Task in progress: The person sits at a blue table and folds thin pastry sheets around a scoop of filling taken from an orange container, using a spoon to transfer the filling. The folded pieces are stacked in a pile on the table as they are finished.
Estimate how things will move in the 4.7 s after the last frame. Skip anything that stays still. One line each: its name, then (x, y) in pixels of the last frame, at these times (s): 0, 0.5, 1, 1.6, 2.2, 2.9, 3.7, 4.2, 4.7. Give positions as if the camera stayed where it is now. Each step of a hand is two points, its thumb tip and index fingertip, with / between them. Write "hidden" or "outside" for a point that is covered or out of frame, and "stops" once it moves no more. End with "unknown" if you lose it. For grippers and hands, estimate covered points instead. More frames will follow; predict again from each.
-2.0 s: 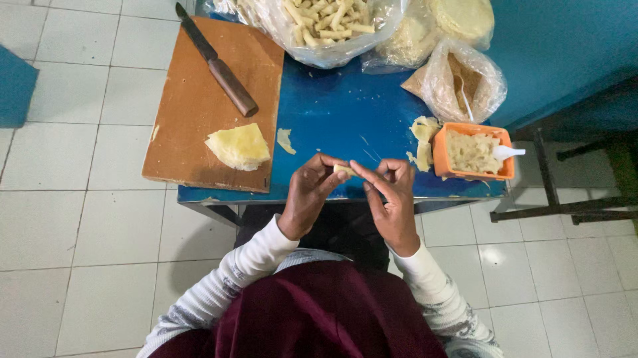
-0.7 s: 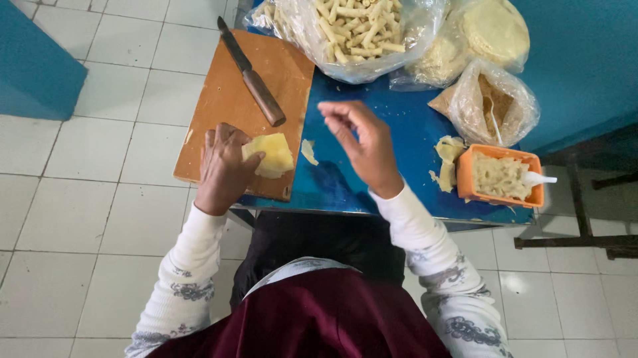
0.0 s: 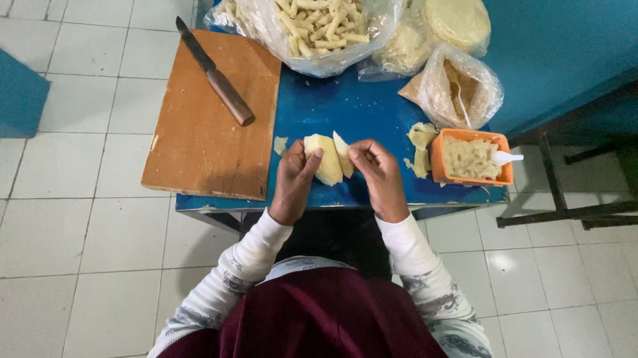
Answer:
stack of yellow pastry sheets: (323, 158) (327, 160) (337, 155) (335, 158) (331, 158) (335, 156) (326, 161) (330, 163) (332, 158)
thin pastry sheet: (343, 153) (357, 119) stops
thin pastry sheet: hidden hidden hidden hidden (381, 109) (360, 130) (366, 130) hidden hidden
thin pastry sheet: hidden hidden hidden hidden hidden hidden (344, 155) (359, 132) (366, 134)
left hand: (320, 150)/(324, 150) (318, 153)/(317, 156) (331, 154)/(334, 153) (339, 156)/(331, 154) (328, 155)/(322, 147) (322, 151)/(324, 150) (336, 156)/(326, 151) (328, 158)/(324, 149) (324, 153)/(326, 149)
right hand: (353, 152)/(351, 153) (367, 125)/(367, 123) (341, 164)/(351, 153) (349, 158)/(349, 156) (382, 118)/(382, 116) (362, 141)/(362, 130) (357, 152)/(352, 155) (373, 139)/(370, 133) (378, 140)/(372, 130)

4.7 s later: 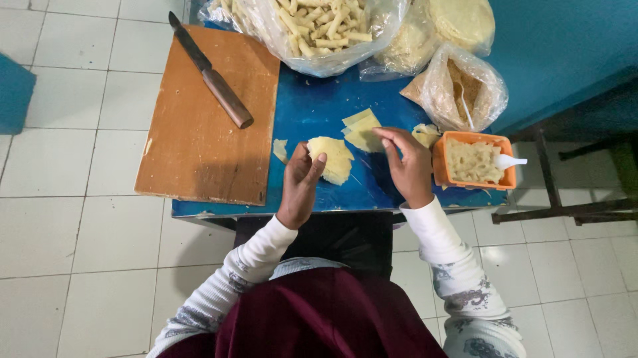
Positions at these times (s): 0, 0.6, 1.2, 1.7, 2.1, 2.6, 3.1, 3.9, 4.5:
thin pastry sheet: hidden hidden (364, 157) (396, 127) (360, 142) (365, 141) (365, 141) (365, 141) hidden
thin pastry sheet: hidden hidden hidden hidden hidden hidden hidden (384, 130) (362, 145)
left hand: (323, 155)/(325, 150) (326, 155)/(331, 150) (319, 155)/(326, 150) (315, 153)/(320, 148) (316, 156)/(321, 148) (317, 156)/(324, 151) (328, 155)/(324, 156) (309, 152)/(317, 147) (313, 153)/(319, 150)
right hand: (378, 140)/(373, 130) (344, 159)/(344, 155) (378, 147)/(375, 147) (403, 125)/(401, 123) (373, 153)/(366, 142) (392, 140)/(383, 124) (338, 159)/(345, 150) (391, 138)/(390, 134) (363, 162)/(358, 153)

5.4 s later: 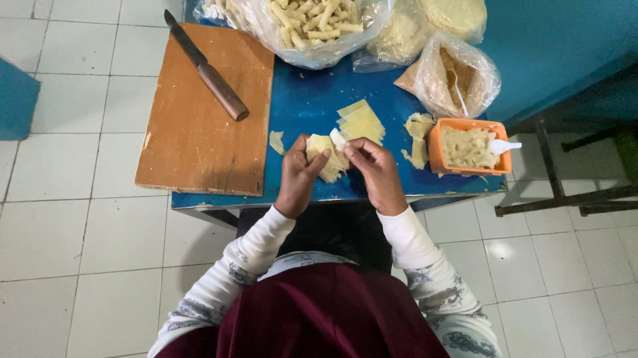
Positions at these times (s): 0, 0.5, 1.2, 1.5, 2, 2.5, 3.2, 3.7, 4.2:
thin pastry sheet: (339, 142) (376, 126) (358, 152) hidden hidden hidden hidden hidden hidden
thin pastry sheet: hidden hidden hidden hidden (344, 159) (369, 148) (357, 156) hidden hidden
thin pastry sheet: hidden hidden hidden hidden hidden hidden hidden (341, 151) (354, 161)
left hand: (329, 149)/(324, 145) (314, 147)/(312, 138) (315, 149)/(315, 142) (322, 150)/(323, 146) (342, 155)/(326, 150) (317, 151)/(315, 148) (303, 148)/(307, 141) (317, 158)/(320, 151) (312, 158)/(306, 158)
right hand: (348, 150)/(343, 151) (385, 138)/(383, 132) (379, 151)/(370, 140) (332, 162)/(341, 145) (348, 148)/(343, 154) (395, 138)/(390, 134) (360, 173)/(354, 162) (348, 156)/(348, 150) (378, 168)/(370, 158)

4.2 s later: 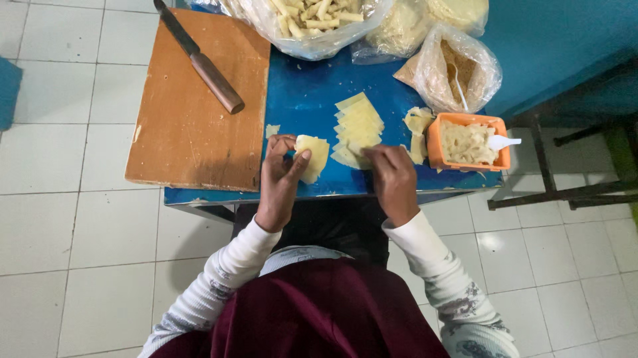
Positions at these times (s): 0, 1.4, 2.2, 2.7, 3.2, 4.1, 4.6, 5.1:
stack of yellow pastry sheets: (312, 157) (337, 162) (309, 149) (321, 151) (336, 165) (329, 162) (333, 160) (321, 161)
thin pastry sheet: hidden hidden hidden hidden (343, 171) (369, 159) (408, 153) (408, 153)
left hand: (309, 153)/(303, 152) (333, 159)/(329, 157) (299, 148)/(305, 144) (313, 153)/(320, 152) (324, 158)/(330, 159) (318, 161)/(315, 153) (327, 162)/(321, 156) (316, 158)/(308, 157)
right hand: (376, 162)/(367, 152) (350, 160)/(345, 160) (370, 175)/(362, 165) (356, 189)/(358, 173) (350, 161)/(348, 166) (391, 156)/(385, 153) (385, 167)/(385, 151) (383, 157)/(378, 155)

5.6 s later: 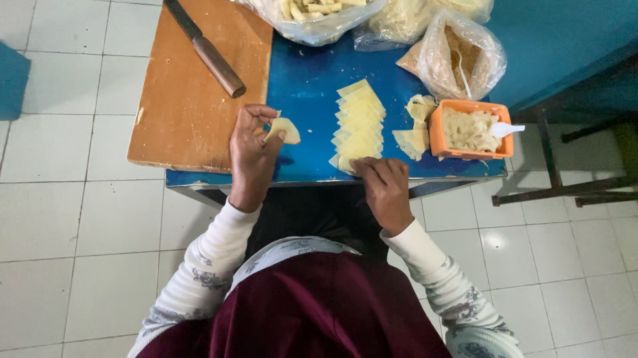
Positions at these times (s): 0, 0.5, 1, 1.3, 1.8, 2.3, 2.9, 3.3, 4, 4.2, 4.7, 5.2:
stack of yellow pastry sheets: (284, 130) (340, 160) (349, 172) (361, 169) stops
thin pastry sheet: hidden hidden hidden (390, 156) (414, 155) (415, 160) (415, 160) (415, 160) (415, 160) (415, 160) hidden hidden
left hand: (283, 133)/(274, 115) (335, 158)/(329, 146) (339, 172)/(336, 154) (355, 163)/(355, 144) (351, 152)/(357, 141) (343, 156)/(350, 144) (342, 191)/(348, 167) (340, 191)/(347, 169) (340, 190)/(347, 168) stops
right hand: (364, 174)/(354, 162) (353, 164)/(350, 158) (359, 167)/(363, 167) (408, 151)/(408, 145) (428, 157)/(438, 144) (433, 170)/(440, 149) (463, 144)/(458, 129) (470, 145)/(450, 138) (459, 144)/(447, 141) (466, 142)/(452, 138) (385, 167)/(358, 148) (380, 167)/(350, 148)

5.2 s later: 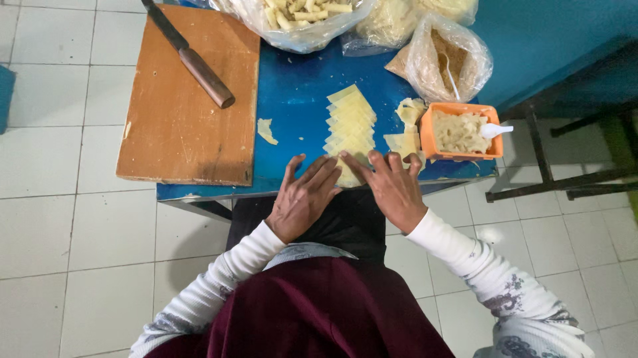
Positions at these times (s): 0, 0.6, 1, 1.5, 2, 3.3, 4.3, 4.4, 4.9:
left hand: (337, 191)/(337, 170) (341, 176)/(337, 145) (341, 172)/(338, 145) (346, 161)/(339, 142) (347, 156)/(342, 136) (344, 142)/(341, 114) stops
right hand: (373, 170)/(342, 153) (385, 151)/(361, 133) (389, 154)/(362, 126) (384, 143)/(351, 118) (379, 129)/(349, 104) (383, 108)/(357, 90) (379, 100)/(353, 82) (381, 95)/(358, 80) (368, 76)/(357, 78)

